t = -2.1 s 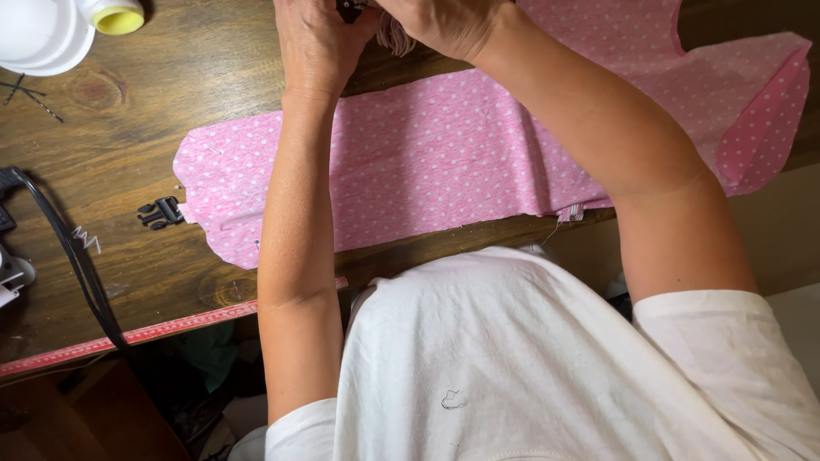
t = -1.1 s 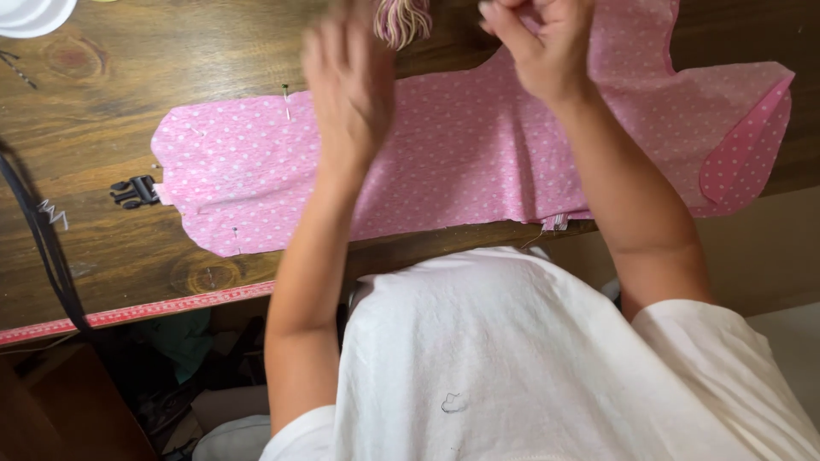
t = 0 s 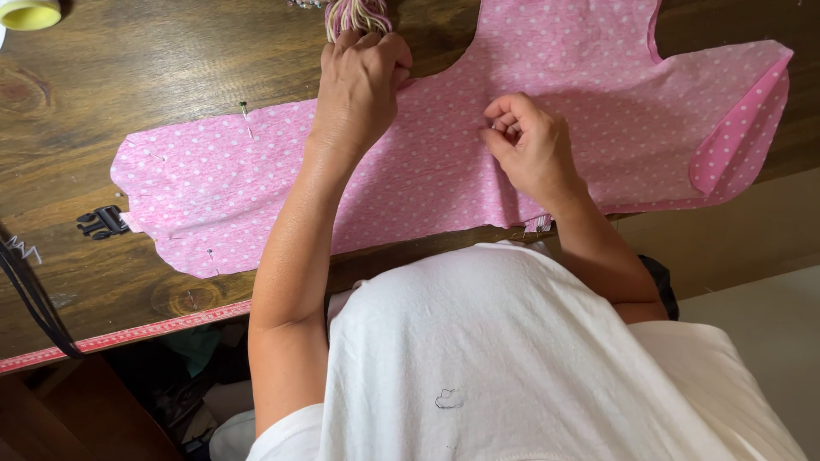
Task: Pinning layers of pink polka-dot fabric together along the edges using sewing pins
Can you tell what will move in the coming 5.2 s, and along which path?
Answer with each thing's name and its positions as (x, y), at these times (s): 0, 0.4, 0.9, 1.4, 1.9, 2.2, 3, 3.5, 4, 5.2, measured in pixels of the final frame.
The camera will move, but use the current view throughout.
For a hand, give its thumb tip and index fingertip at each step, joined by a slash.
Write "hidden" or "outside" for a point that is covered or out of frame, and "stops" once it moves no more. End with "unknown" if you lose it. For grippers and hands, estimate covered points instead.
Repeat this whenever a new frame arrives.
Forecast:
pink polka-dot fabric: (487, 151) (493, 144) (492, 140) (491, 139) (495, 142) (496, 145) (489, 142) (488, 143) (490, 142) (501, 138)
yellow-headed sewing pin: (484, 124) hidden hidden hidden hidden hidden (417, 76) (395, 77) (402, 77) (405, 86)
left hand: (394, 70)/(400, 67) (405, 127)/(388, 101) (406, 130)/(401, 103) (403, 134)/(415, 107) (404, 126)/(405, 101) (401, 133)/(403, 98) (432, 136)/(428, 95) (435, 138)/(422, 93) (456, 151)/(419, 91) (432, 172)/(397, 107)
right hand: (484, 132)/(490, 118) (465, 76)/(465, 52) (474, 69)/(480, 68) (456, 106)/(458, 93) (428, 80)/(437, 73) (425, 75)/(433, 69) (413, 66)/(410, 36) (400, 62)/(413, 56) (391, 64)/(408, 55) (543, 76)/outside

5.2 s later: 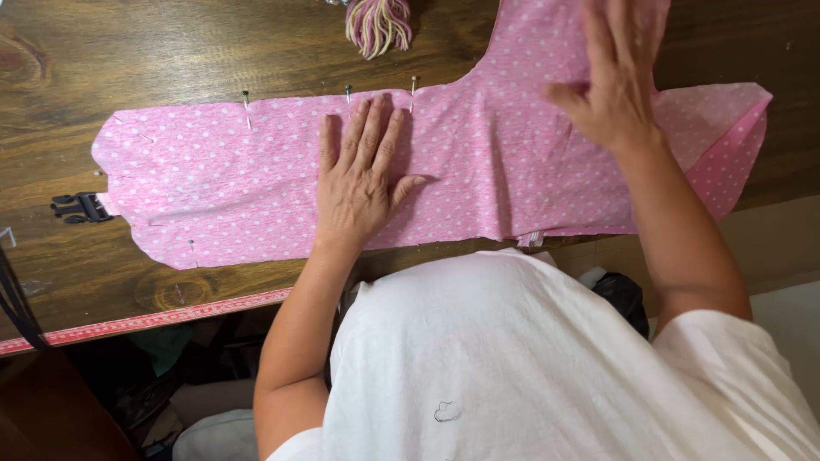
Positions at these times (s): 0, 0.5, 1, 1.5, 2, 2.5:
left hand: (432, 178)/(402, 112) (480, 193)/(473, 126) (447, 32)/outside (484, 21)/(496, 14) (471, 44)/(500, 20) (448, 47)/(467, 36)
right hand: (546, 95)/outside (603, 42)/(648, 7) outside outside outside (622, 21)/(624, 9)

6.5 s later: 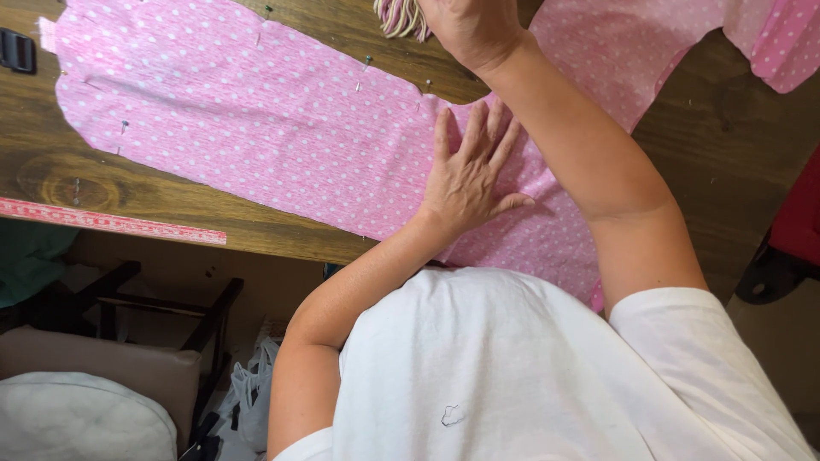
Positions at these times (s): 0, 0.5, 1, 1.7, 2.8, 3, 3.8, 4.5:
blue-headed sewing pin: hidden hidden hidden (465, 92) (458, 104) (454, 107) (453, 97) (455, 112)
left hand: (536, 200)/(518, 118) (534, 198)/(519, 117) (486, 168)/(475, 125) (438, 151)/(445, 144) (445, 145)/(444, 136) (446, 145)/(451, 123) (466, 151)/(455, 117) (470, 162)/(453, 128)

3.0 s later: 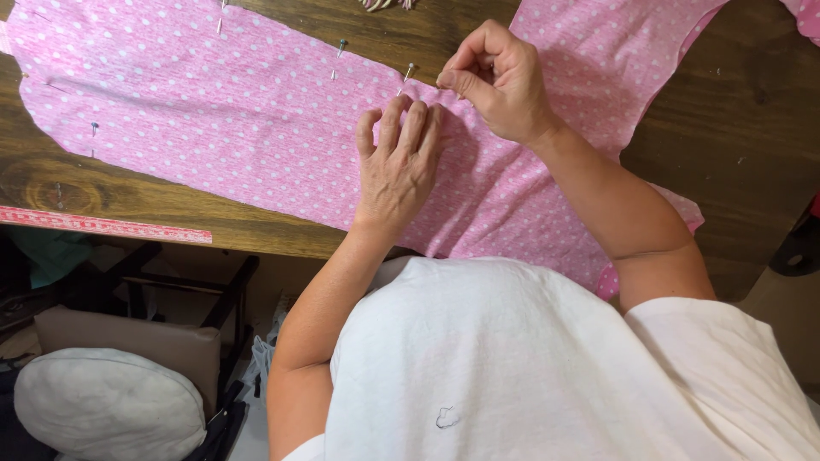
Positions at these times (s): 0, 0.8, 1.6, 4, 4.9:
pink polka-dot fabric: (493, 166) (492, 163) (495, 158) (519, 155) (515, 154)
blue-headed sewing pin: (439, 87) (439, 75) (442, 92) (426, 96) (426, 96)
left hand: (430, 130)/(435, 106) (454, 136)/(440, 99) (457, 148)/(438, 111) (510, 175)/(498, 116) (509, 158)/(496, 110)

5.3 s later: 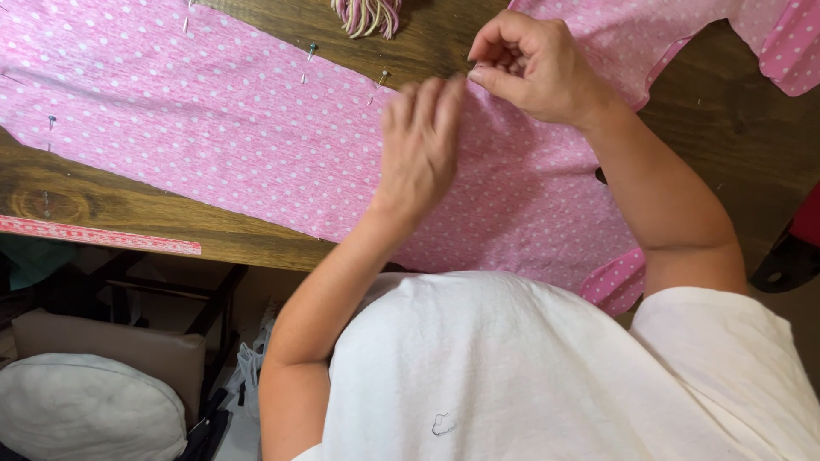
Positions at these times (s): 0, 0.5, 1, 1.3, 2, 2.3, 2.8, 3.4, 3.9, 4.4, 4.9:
pink polka-dot fabric: (500, 164) (479, 167) (477, 171) (476, 166) (477, 168) (483, 168) (488, 171) (470, 176) (463, 178) (458, 186) (467, 185)
sewing pin: (469, 69) (461, 68) (453, 66) (448, 66) (436, 73) (431, 80) hidden hidden hidden hidden hidden
left hand: (454, 117)/(459, 82) (471, 83)/(458, 74) (444, 91)/(451, 59) (437, 101)/(438, 55) (432, 108)/(436, 58) (432, 117)/(438, 42) (461, 96)/(459, 35) (493, 13)/outside outside outside (519, 6)/outside
right hand: (471, 70)/(478, 60) (513, 137)/(520, 129) (493, 85)/(504, 80) (443, 73)/(468, 69) (435, 84)/(456, 75) (430, 89)/(437, 75) (528, 49)/(530, 40) (665, 62)/(664, 64) (649, 41)/(688, 51) (627, 81)/(661, 78) (637, 84)/(683, 76)

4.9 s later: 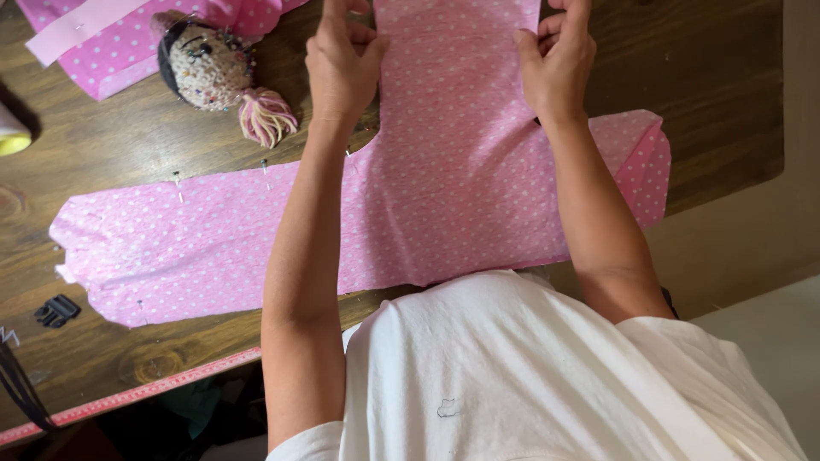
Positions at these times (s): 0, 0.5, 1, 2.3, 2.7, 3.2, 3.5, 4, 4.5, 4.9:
pink polka-dot fabric: (429, 192) (428, 198) (442, 188) (431, 178) (430, 177) (430, 178) (422, 180) (470, 201) (428, 210) (417, 208)
white-headed sewing pin: hidden hidden (251, 77) (383, 70) (370, 49) (378, 53) (404, 90) (404, 90) (404, 90) hidden
left hand: (382, 41)/(363, 14) (405, 70)/(391, 26) (398, 67)/(394, 51) (394, 83)/(359, 49) (397, 69)/(341, 38) (396, 76)/(340, 33) (359, 141)/(331, 110) (355, 241)/(285, 208) (141, 116)/(99, 61) (127, 40)/(120, 31)
right hand: (521, 30)/(549, 1) (473, 6)/outside (244, 72)/(248, 67) (386, 56)/(384, 60) (377, 52)/(373, 59) (385, 52)/(382, 53) (420, 119)/(431, 30) (485, 169)/(495, 86) (440, 150)/(470, 74) (314, 128)/(342, 57)

